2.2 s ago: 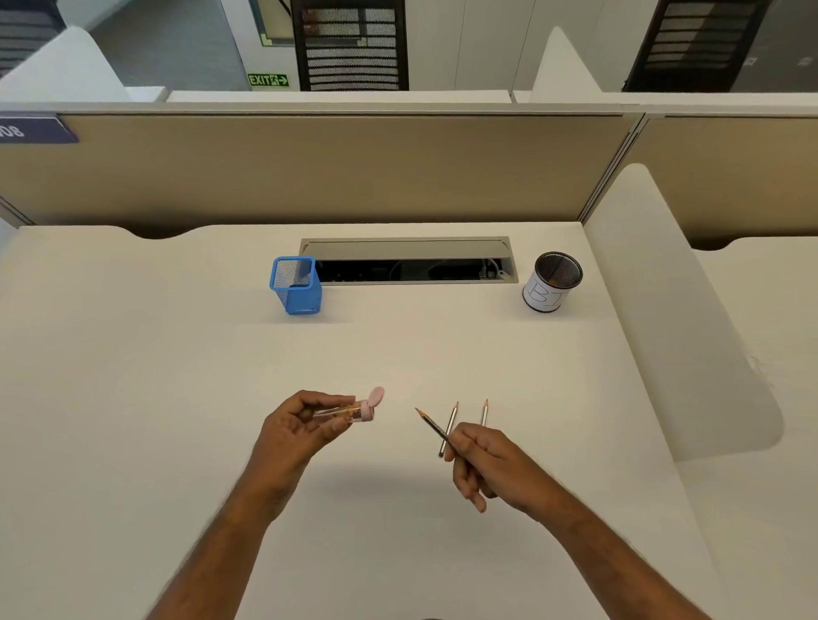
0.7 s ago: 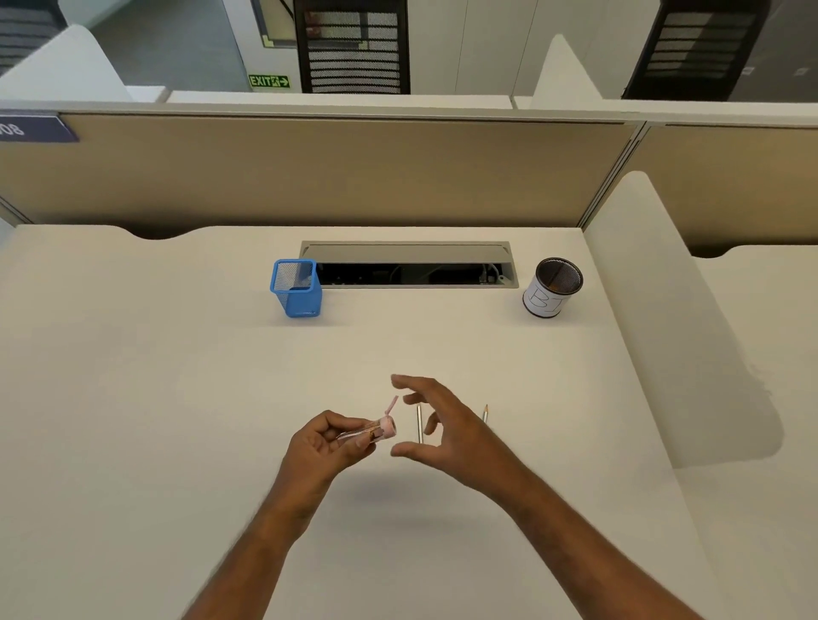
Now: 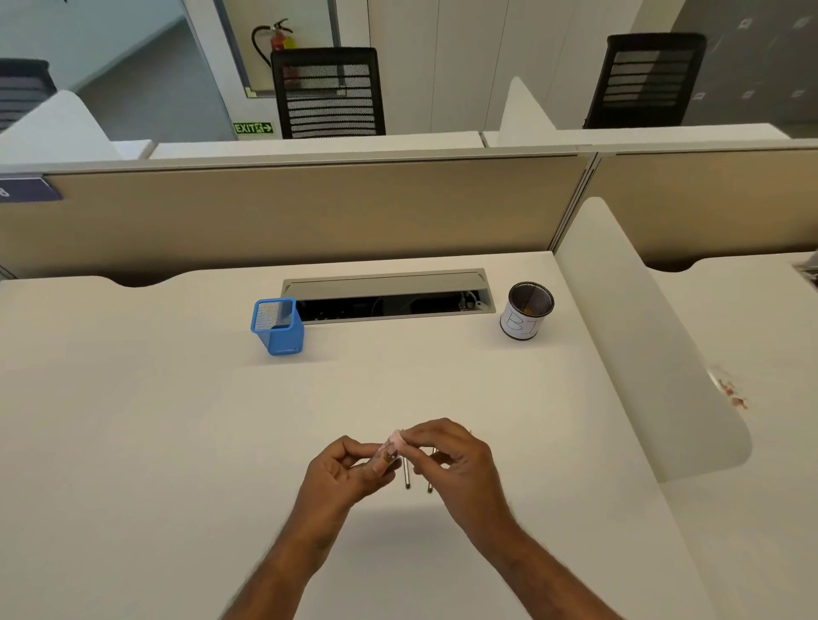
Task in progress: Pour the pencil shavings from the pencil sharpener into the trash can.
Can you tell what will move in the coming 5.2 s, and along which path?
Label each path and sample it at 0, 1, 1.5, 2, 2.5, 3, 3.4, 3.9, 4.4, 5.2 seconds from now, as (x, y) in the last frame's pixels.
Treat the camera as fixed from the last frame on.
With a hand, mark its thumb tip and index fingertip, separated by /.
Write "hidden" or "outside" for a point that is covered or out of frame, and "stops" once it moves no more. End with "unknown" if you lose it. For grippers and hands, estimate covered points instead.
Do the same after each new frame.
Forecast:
pink and clear pencil sharpener: (391, 449) (516, 315) (537, 288) (536, 280) (538, 280) (535, 281) (538, 285) (525, 278) (523, 283) (515, 311)
left hand: (392, 458)/(380, 459) (511, 320)/(516, 292) (531, 294)/(538, 283) (530, 284)/(534, 276) (529, 276)/(531, 270) (527, 278)/(529, 271) (532, 284)/(535, 277) (520, 277)/(518, 271) (517, 282)/(514, 276) (499, 317)/(502, 303)
right hand: (406, 443)/(400, 437) (516, 318)/(508, 314) (535, 290)/(539, 290) (541, 285)/(542, 285) (550, 298)/(546, 287) (546, 296)/(539, 275) (541, 296)/(543, 284) (547, 288)/(549, 276) (539, 296)/(543, 282) (524, 319)/(530, 311)

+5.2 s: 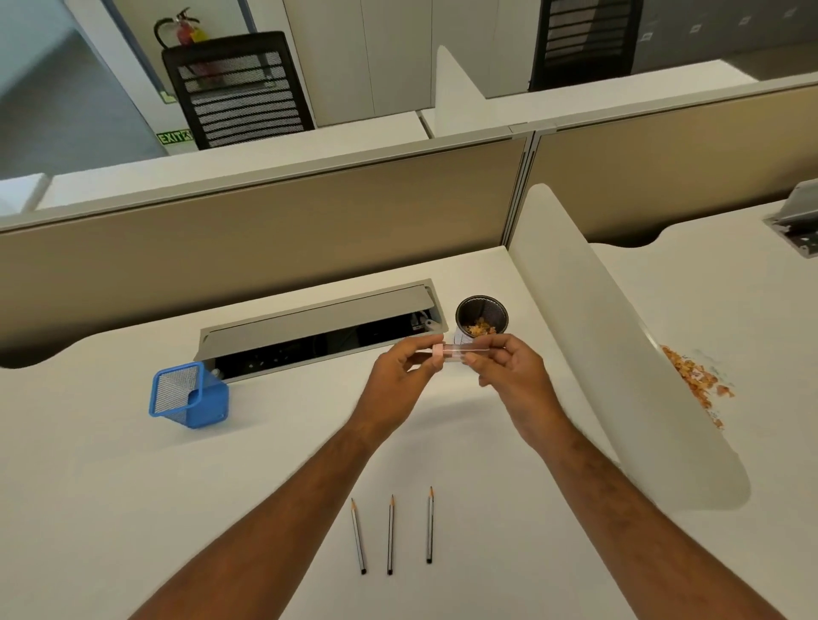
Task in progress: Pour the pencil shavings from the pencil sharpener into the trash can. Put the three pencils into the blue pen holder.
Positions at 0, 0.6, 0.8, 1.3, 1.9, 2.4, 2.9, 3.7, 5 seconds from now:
pink and clear pencil sharpener: (454, 352) (395, 462) (374, 504) (336, 561) (353, 584) (464, 500) (468, 492) (472, 503) (472, 503)
striped pencil: (359, 537) (359, 537) (359, 537) (359, 537) (359, 537) (359, 537) (356, 534) (208, 500) hidden
left hand: (439, 357)/(442, 337) (373, 467)/(378, 446) (350, 515)/(353, 488) (315, 584)/(317, 554) (338, 586)/(343, 561) (343, 535)/(336, 539) (351, 518)/(340, 519) (209, 496)/(197, 507) (170, 392)/(167, 383)
right hand: (469, 355)/(475, 342) (414, 480)/(412, 453) (392, 519)/(392, 494) (353, 558)/(358, 542) (363, 605)/(370, 591) (464, 522)/(481, 531) (468, 513)/(485, 524) (329, 567)/(342, 520) (334, 520)/(343, 506)

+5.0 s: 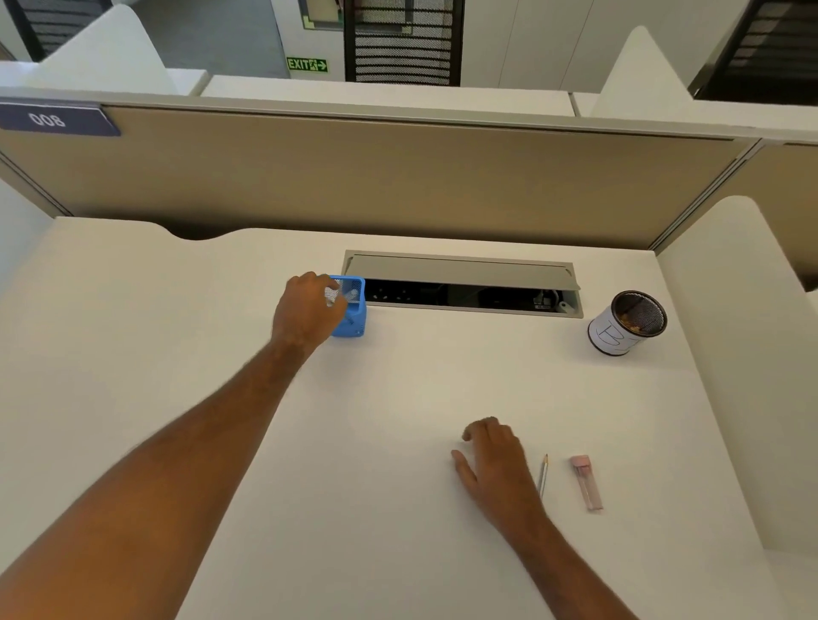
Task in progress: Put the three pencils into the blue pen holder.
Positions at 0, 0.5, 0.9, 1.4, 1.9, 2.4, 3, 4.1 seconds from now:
striped pencil: (503, 485) (503, 485) (490, 473) (401, 329) (352, 290) (350, 306) stops
striped pencil: (543, 477) (543, 477) (543, 477) (543, 477) (543, 477) (543, 477) (541, 490) (379, 295)
left hand: (335, 297)/(330, 288) (361, 398)/(345, 382) (385, 440)/(365, 402) stops
right hand: (458, 454)/(468, 445) (497, 493)/(518, 494) (485, 454)/(504, 470) (407, 321)/(412, 312) (354, 295)/(357, 292) (364, 298)/(364, 279) (530, 438)/(548, 454) (389, 295)/(390, 291)

